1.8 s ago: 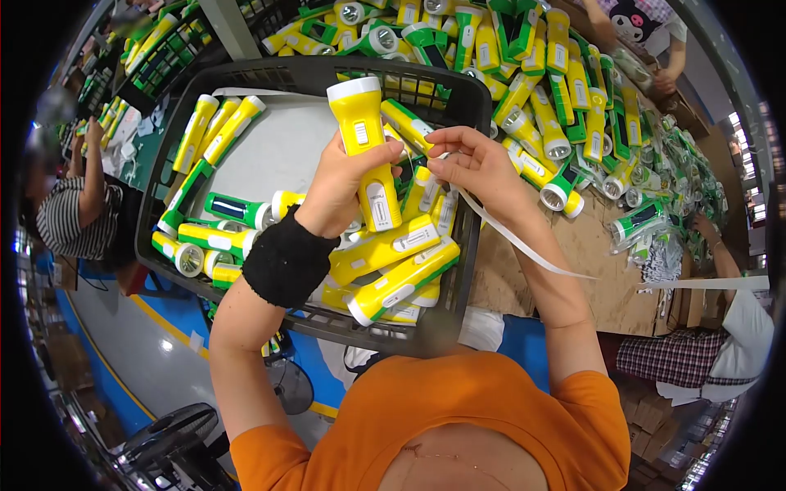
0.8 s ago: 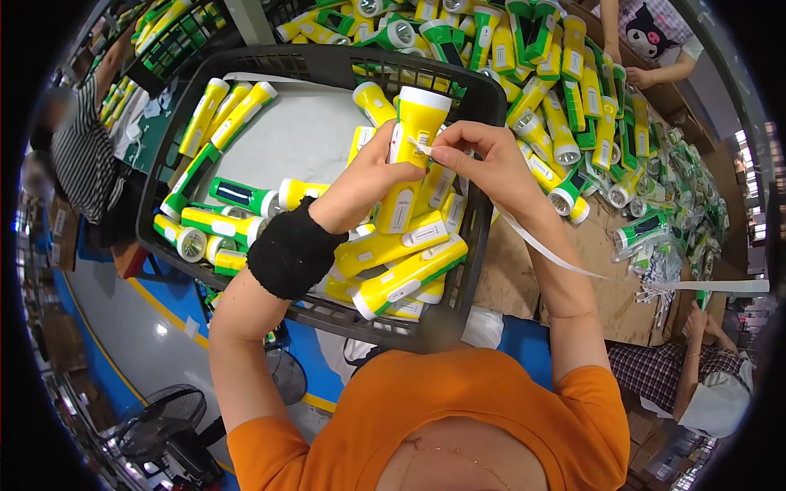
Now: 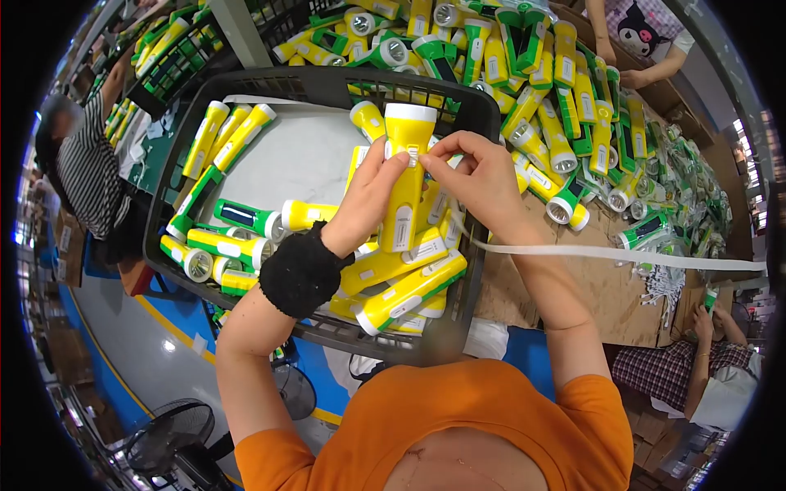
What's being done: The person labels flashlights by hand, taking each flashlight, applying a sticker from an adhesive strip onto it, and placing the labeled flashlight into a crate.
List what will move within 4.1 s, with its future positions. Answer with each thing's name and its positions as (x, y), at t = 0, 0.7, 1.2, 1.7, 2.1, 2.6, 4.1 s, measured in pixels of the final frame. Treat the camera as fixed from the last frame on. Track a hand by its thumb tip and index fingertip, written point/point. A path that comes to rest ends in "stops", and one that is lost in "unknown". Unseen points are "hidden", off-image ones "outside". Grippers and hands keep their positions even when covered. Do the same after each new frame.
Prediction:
white sticker backing strip: (577, 250) (643, 279) (659, 378) (626, 328) (691, 294) (607, 290) (641, 281)
yellow and green flashlight: (404, 176) (481, 196) (613, 82) hidden hidden hidden hidden
yellow and green flashlight: (372, 125) (372, 125) (372, 125) (372, 125) (369, 137) (434, 182) (436, 161)
left hand: (408, 157)/(417, 149) (486, 185)/(466, 141) (616, 84)/(610, 76) (382, 112)/(370, 111) (376, 124)/(379, 126) (449, 194)/(443, 154) (449, 176)/(437, 150)
right hand: (430, 167)/(437, 164) (466, 164)/(473, 162) (561, 297)/(559, 292) (519, 262)/(518, 257) (533, 232)/(534, 217) (472, 193)/(482, 155) (459, 177)/(459, 174)

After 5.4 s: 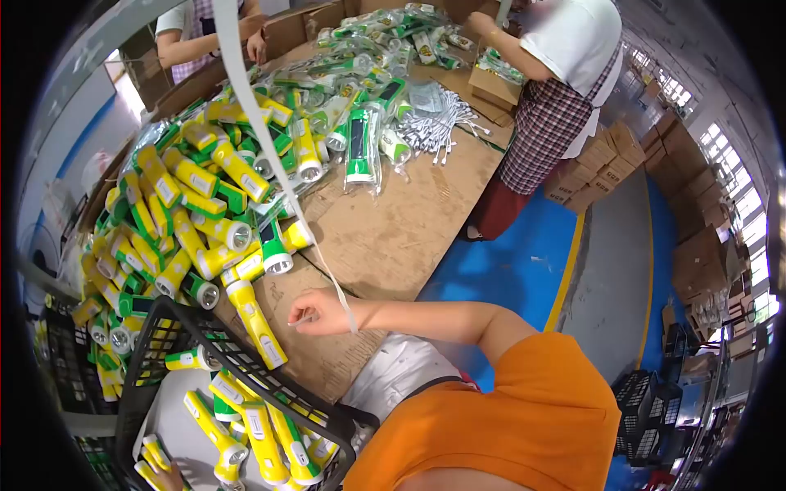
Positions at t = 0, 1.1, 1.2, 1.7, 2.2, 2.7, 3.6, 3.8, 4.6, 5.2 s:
white sticker backing strip: (280, 172) (320, 165) (313, 175) (343, 245) (255, 350) (261, 368) (262, 358) (271, 364) (463, 250) (179, 230)
yellow and green flashlight: hidden (155, 436) (167, 436) (175, 428) (179, 452) (178, 457) (182, 454) (181, 456) (198, 355) (170, 132)
left hand: (162, 458)/(146, 451) (159, 436)/(148, 410) (167, 439)/(162, 409) (182, 428)/(181, 403) (175, 422)/(189, 404) (198, 425)/(181, 404) (185, 420)/(184, 404) (180, 424)/(184, 408) (230, 356)/(194, 339) (184, 151)/(179, 142)
right hand: (300, 332)/(298, 325) (267, 351)/(256, 343) (263, 358)/(253, 353) (248, 372)/(240, 361) (196, 413)/(178, 389) (188, 413)/(175, 390) (191, 415)/(176, 393) (189, 418)/(175, 397) (225, 328)/(214, 316) (336, 268)/(335, 270)

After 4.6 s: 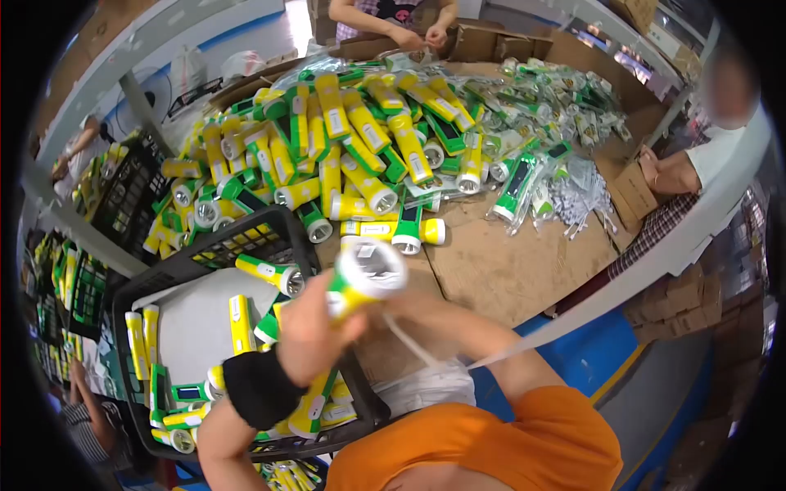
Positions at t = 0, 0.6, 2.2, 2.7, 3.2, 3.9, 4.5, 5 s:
white sticker backing strip: (577, 315) (347, 164) (398, 72) hidden hidden (450, 253) (398, 277) (377, 337)
yellow and green flashlight: (356, 282) (357, 81) hidden hidden hidden hidden hidden hidden
yellow and green flashlight: hidden hidden hidden hidden hidden (255, 305) (190, 364) (182, 373)
left hand: (349, 295)/(327, 263) (371, 100)/(370, 90) (214, 328)/(207, 314) unknown
right hand: (346, 269)/(343, 253) (456, 275)/(454, 276) (423, 304)/(425, 302) unknown

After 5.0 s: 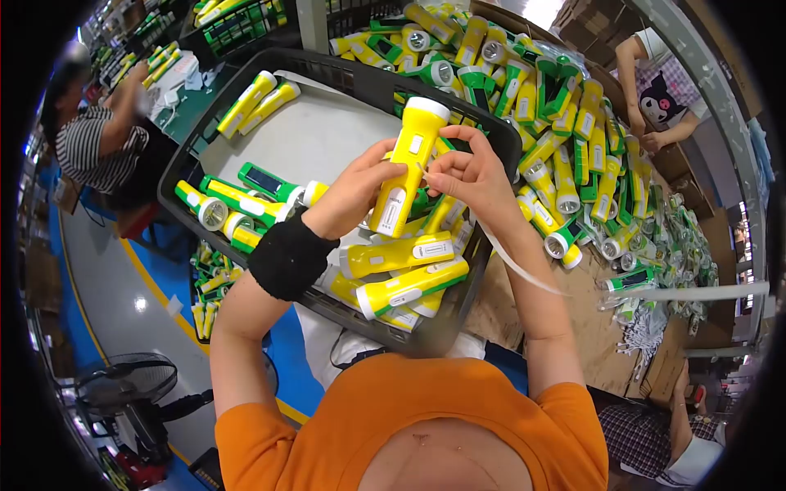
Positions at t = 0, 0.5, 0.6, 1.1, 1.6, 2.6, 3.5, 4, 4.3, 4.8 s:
white sticker backing strip: (583, 295) (582, 260) (580, 261) (568, 247) (574, 274) (690, 249) (669, 254) (630, 272) (617, 255) (664, 254)
yellow and green flashlight: (408, 166) (403, 160) (402, 158) (396, 154) (404, 147) (544, 89) hidden hidden hidden hidden
yellow and green flashlight: (247, 103) (247, 103) (247, 103) (247, 103) (247, 103) (247, 103) (247, 103) (247, 103) (251, 96) (269, 110)
left hand: (402, 164)/(411, 147) (404, 173)/(397, 141) (403, 170)/(396, 141) (401, 145)/(391, 138) (418, 161)/(389, 134) (546, 93)/(547, 85) (584, 114)/(595, 88) (530, 119)/(537, 100) (254, 114)/(248, 110) (281, 122)/(277, 113)
right hand: (434, 176)/(439, 141) (426, 158)/(443, 137) (423, 157)/(442, 136) (412, 151)/(437, 134) (428, 162)/(427, 166) (548, 282)/(550, 279) (598, 257)/(604, 244) (569, 259)/(577, 242) (531, 259)/(543, 237) (543, 225)/(551, 213)

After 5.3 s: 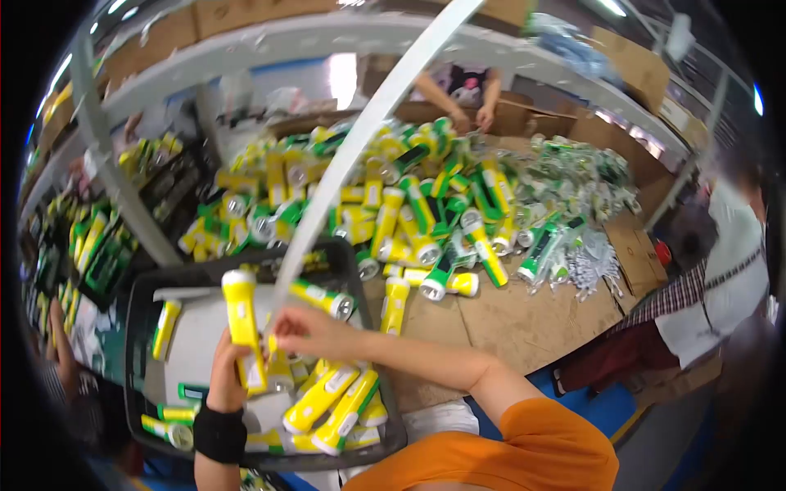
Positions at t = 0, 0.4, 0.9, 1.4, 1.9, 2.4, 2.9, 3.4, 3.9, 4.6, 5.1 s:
white sticker backing strip: (344, 160) (321, 220) (370, 255) (324, 255) (337, 304) (376, 343) (375, 328) (381, 330) (374, 320) (387, 321) (375, 231)
yellow and green flashlight: (244, 331) (255, 328) (246, 334) (254, 334) (242, 341) (240, 338) (241, 338) (252, 338) (257, 337) (248, 331) (281, 240)
left hand: (243, 350)/(251, 325) (248, 333)/(251, 321) (242, 335)/(235, 325) (253, 343)/(238, 323) (239, 344)/(239, 329) (241, 343)/(238, 326) (243, 342)/(237, 329) (249, 341)/(242, 323) (241, 331)/(248, 321) (245, 334)/(236, 322) (308, 227)/(306, 221)
right hand: (281, 344)/(277, 334) (265, 331)/(264, 305) (279, 342)/(277, 333) (254, 337)/(259, 319) (253, 339)/(254, 325) (255, 343)/(253, 331) (255, 341)/(254, 327) (253, 323)/(256, 304) (249, 330)/(252, 310) (254, 329)/(251, 321) (373, 290)/(374, 295)

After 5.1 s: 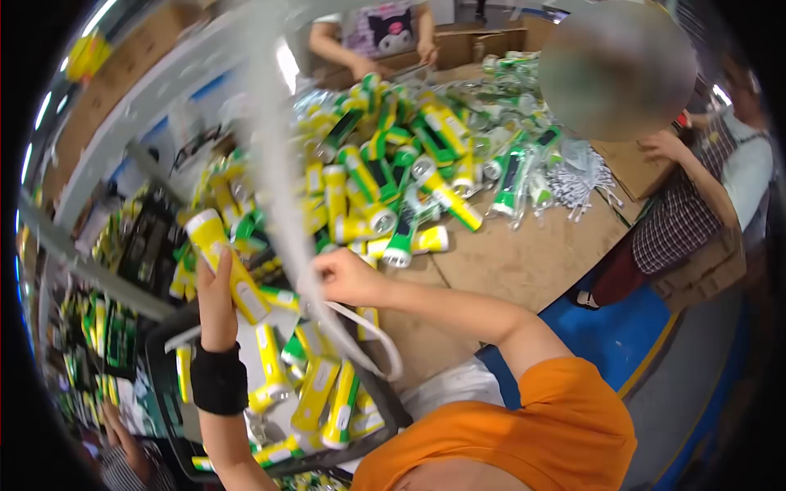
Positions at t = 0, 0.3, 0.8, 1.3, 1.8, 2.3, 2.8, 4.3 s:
white sticker backing strip: (289, 233) (368, 174) (456, 251) (455, 306) (369, 353) (370, 349) (342, 338) (375, 359)
yellow and green flashlight: (227, 266) (332, 171) hidden hidden hidden hidden hidden hidden
yellow and green flashlight: (271, 365) (271, 365) (271, 365) (263, 357) (235, 365) (235, 369) (234, 366) (228, 375)
left hand: (229, 253)/(230, 247) (325, 177)/(326, 170) (254, 268)/(252, 258) (276, 359)/(265, 358) (265, 384)/(225, 360) (249, 383)/(225, 360) (253, 388)/(224, 362) (238, 388)/(215, 369)
right hand: (305, 293)/(310, 296) (425, 284)/(426, 276) (414, 292)/(410, 288) (304, 319)/(294, 315) (249, 387)/(240, 360) (254, 371)/(252, 354) (256, 379)/(250, 360) (247, 380)/(245, 360)

